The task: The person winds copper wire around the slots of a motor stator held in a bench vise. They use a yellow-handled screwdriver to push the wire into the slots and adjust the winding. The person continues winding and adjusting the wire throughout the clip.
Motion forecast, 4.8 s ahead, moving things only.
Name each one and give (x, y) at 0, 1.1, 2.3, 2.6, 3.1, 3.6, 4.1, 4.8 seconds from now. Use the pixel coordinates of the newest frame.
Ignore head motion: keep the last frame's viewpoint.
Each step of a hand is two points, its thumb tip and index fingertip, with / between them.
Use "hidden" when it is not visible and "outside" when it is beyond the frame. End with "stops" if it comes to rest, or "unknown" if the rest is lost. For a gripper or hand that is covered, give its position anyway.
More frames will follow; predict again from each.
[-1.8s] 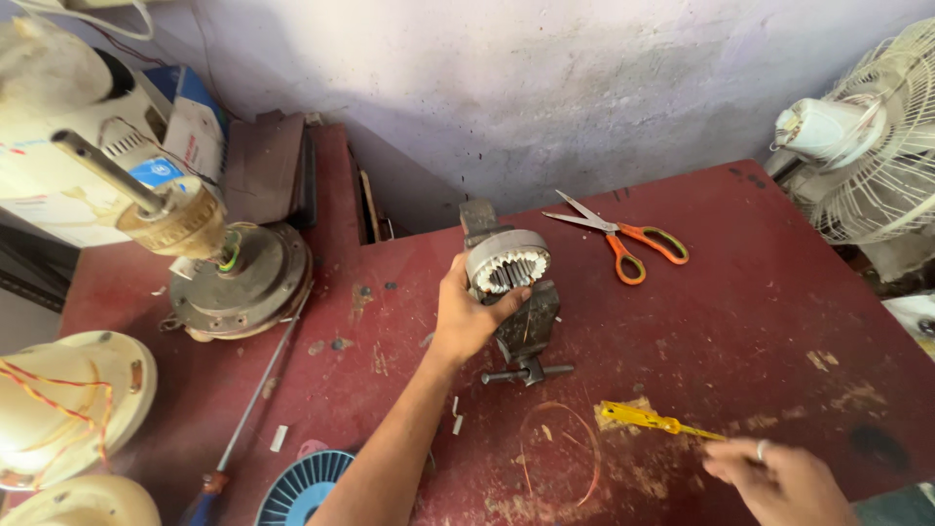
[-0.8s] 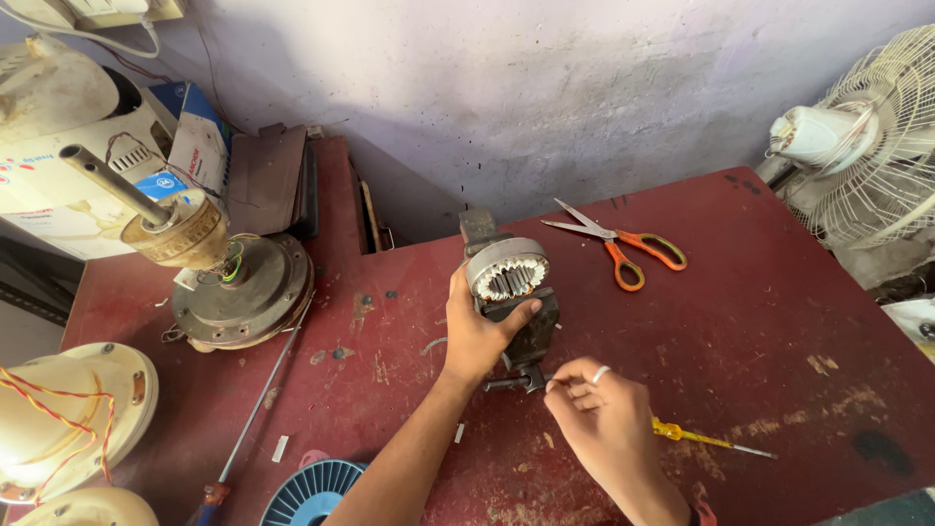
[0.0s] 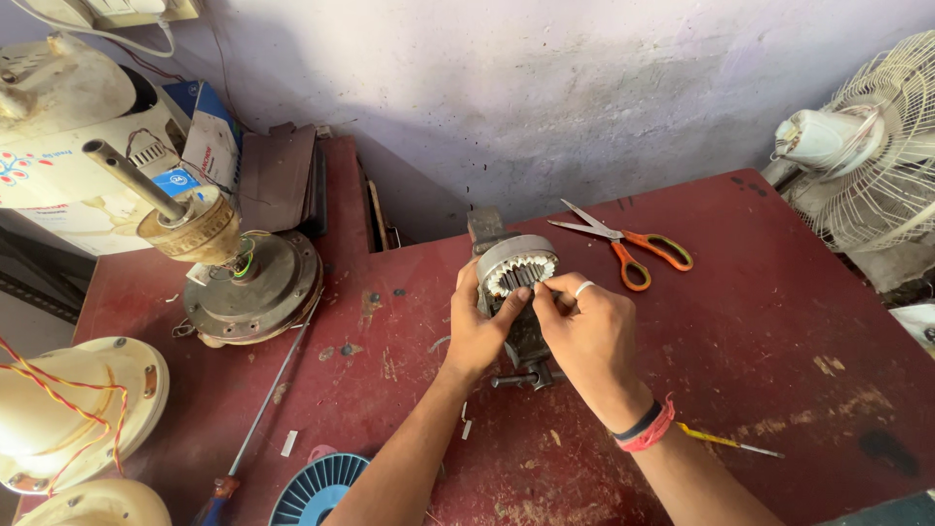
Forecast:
thin copper wire: (535, 288) (526, 284) (545, 286) (551, 296) (553, 305) (557, 308) (568, 317) (580, 340)
left hand: (526, 289)/(503, 255) (536, 306)/(508, 255) (537, 299)/(517, 262) stops
right hand: (539, 286)/(546, 282) (540, 291)/(527, 271) (546, 291)/(551, 283) (555, 301)/(557, 295) (555, 309)/(560, 301) (561, 314)/(562, 307) (571, 324)/(571, 317) (584, 344)/(584, 338)

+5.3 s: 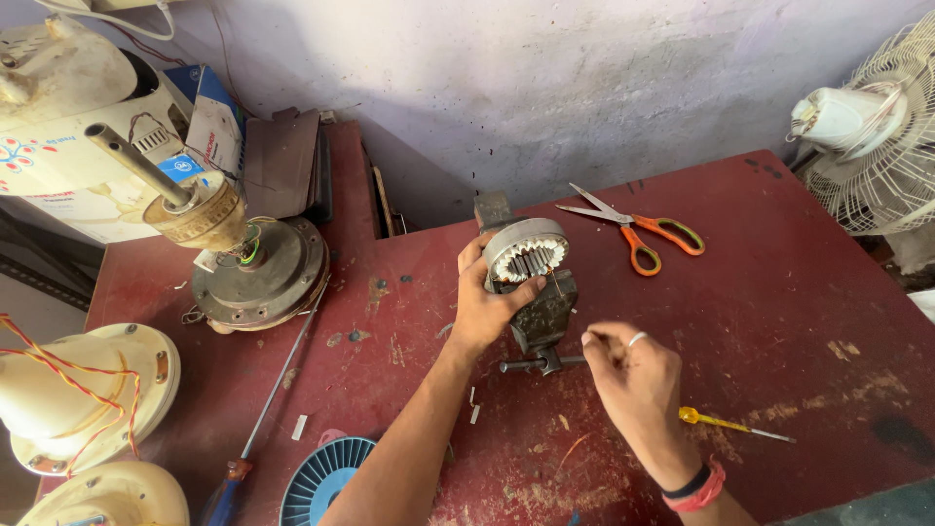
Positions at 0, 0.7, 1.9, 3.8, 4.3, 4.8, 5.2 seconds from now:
thin copper wire: (581, 333) hidden hidden hidden hidden (601, 376) (604, 386)
left hand: (543, 286)/(524, 250) (543, 288)/(527, 253) (537, 289)/(520, 250) (537, 288)/(525, 255) (539, 289)/(525, 254) (539, 286)/(520, 247) (489, 293)/(481, 284)
right hand: (588, 336)/(594, 323) (554, 278)/(557, 231) (552, 280)/(568, 223) unknown

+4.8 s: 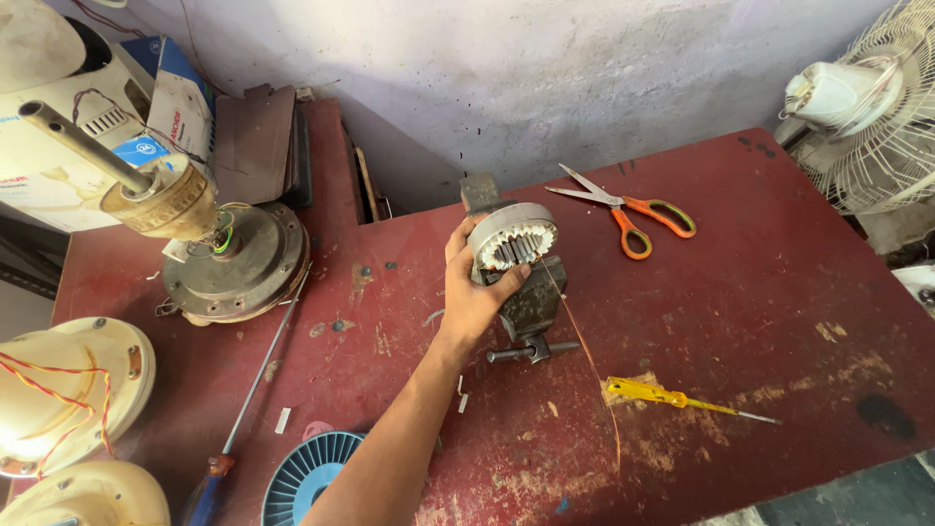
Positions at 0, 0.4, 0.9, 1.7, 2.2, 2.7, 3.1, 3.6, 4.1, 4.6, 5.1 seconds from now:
thin copper wire: (590, 358) (593, 371) (579, 329) (575, 359) (562, 270) (547, 258) (551, 271) (559, 272) (540, 271) (531, 271) (516, 271)
left hand: (528, 272)/(508, 232) (476, 279)/(468, 271) (520, 313)/(541, 272) (528, 302)/(546, 267) (537, 289)/(528, 276) (530, 265)/(469, 231) (529, 262)/(484, 228) (531, 266)/(485, 226) (521, 270)/(492, 230) (525, 268)/(506, 233) (486, 281)/(509, 235)
right hand: (824, 500)/(823, 505) (722, 371)/(725, 357) (566, 351)/(587, 320) (571, 369)/(576, 348) (566, 275)/(572, 263) (551, 259)/(555, 251) (547, 288)/(557, 272) (551, 292)/(556, 282) (543, 279)/(544, 269) (529, 280)/(541, 262) (519, 282)/(519, 266)

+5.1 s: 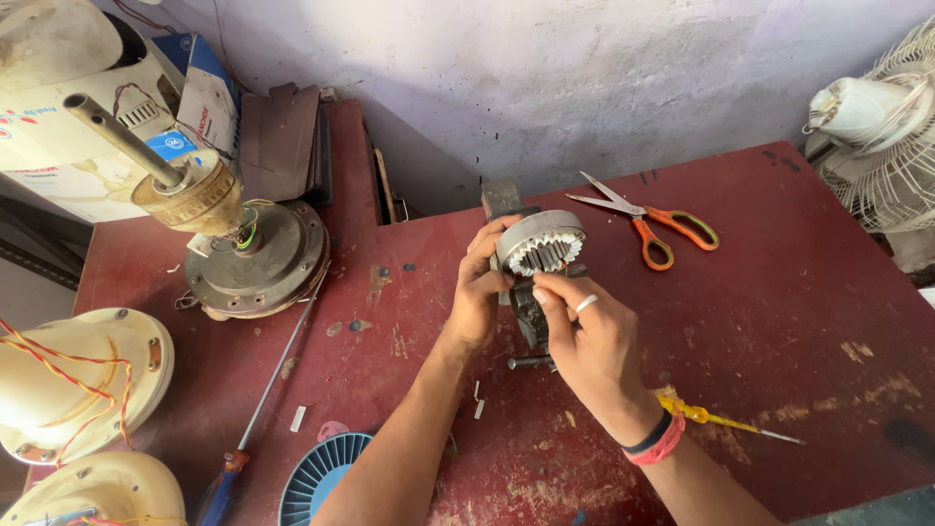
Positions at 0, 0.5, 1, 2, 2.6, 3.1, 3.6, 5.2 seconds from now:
thin copper wire: (535, 278) (537, 266) (555, 284) (584, 301) (588, 298) (594, 309) (603, 331) hidden
left hand: (504, 286)/(529, 241) (502, 284)/(528, 247) (551, 283)/(536, 238) (549, 281)/(534, 232) (547, 277)/(535, 234) (553, 276)/(536, 234) (551, 278)/(536, 235) (546, 280)/(536, 244)
right hand: (541, 289)/(541, 273) (547, 280)/(544, 262) (561, 293)/(564, 281) (589, 311)/(589, 308) (593, 310)/(592, 308) (598, 322)/(596, 320) (602, 341)/(601, 341) unknown

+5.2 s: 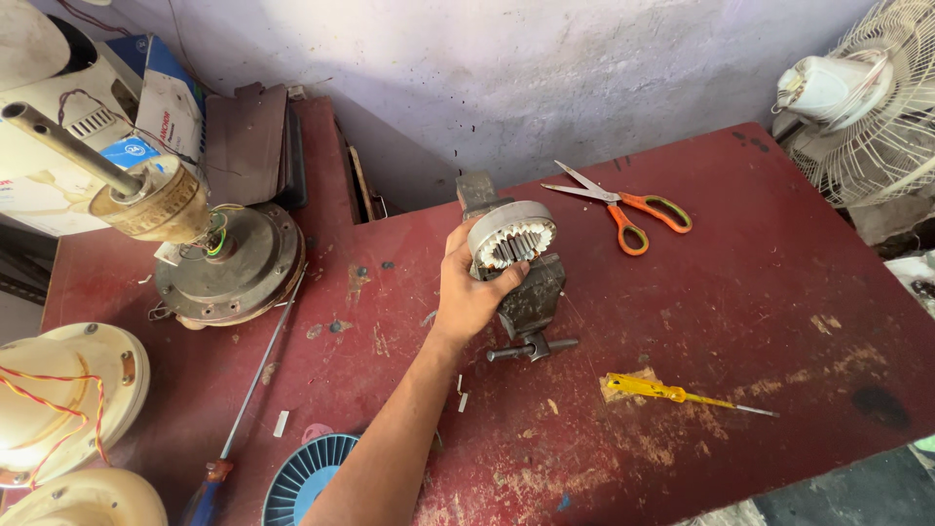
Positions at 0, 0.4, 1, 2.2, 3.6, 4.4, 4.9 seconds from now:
thin copper wire: hidden (563, 331) (571, 350) (549, 370) (532, 245) (519, 239) (523, 253)
left hand: (525, 270)/(513, 235) (525, 271)/(512, 232) (541, 270)/(493, 214) (541, 265)/(492, 214) (531, 271)/(499, 227) (531, 269)/(506, 232) (527, 271)/(510, 228)

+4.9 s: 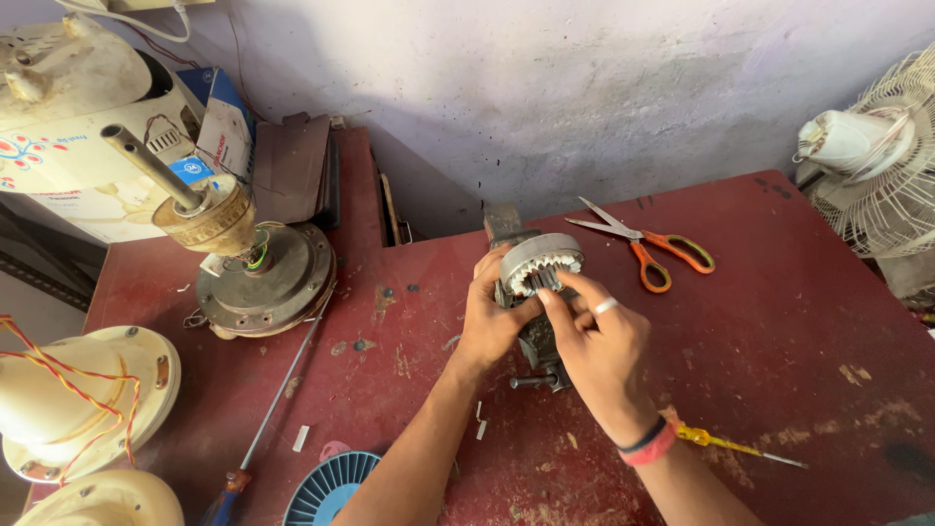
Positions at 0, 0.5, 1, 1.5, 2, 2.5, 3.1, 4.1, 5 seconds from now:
thin copper wire: (548, 283) (564, 304) (547, 294) (562, 307) (582, 310) (584, 313) (593, 339) (596, 362) (588, 419)
left hand: (549, 302)/(534, 259) (551, 300)/(538, 263) (545, 298)/(533, 255) (549, 300)/(534, 260) (544, 298)/(531, 256) (542, 299)/(530, 260) (546, 302)/(534, 264) (554, 303)/(533, 258) (545, 300)/(518, 248)
right hand: (551, 295)/(564, 278) (564, 325)/(569, 310) (554, 300)/(552, 285) (567, 315)/(570, 304) (587, 319)/(593, 313) (588, 324)/(591, 318) (607, 366)/(609, 360) (625, 427)/(627, 419) (759, 522)/(765, 518)

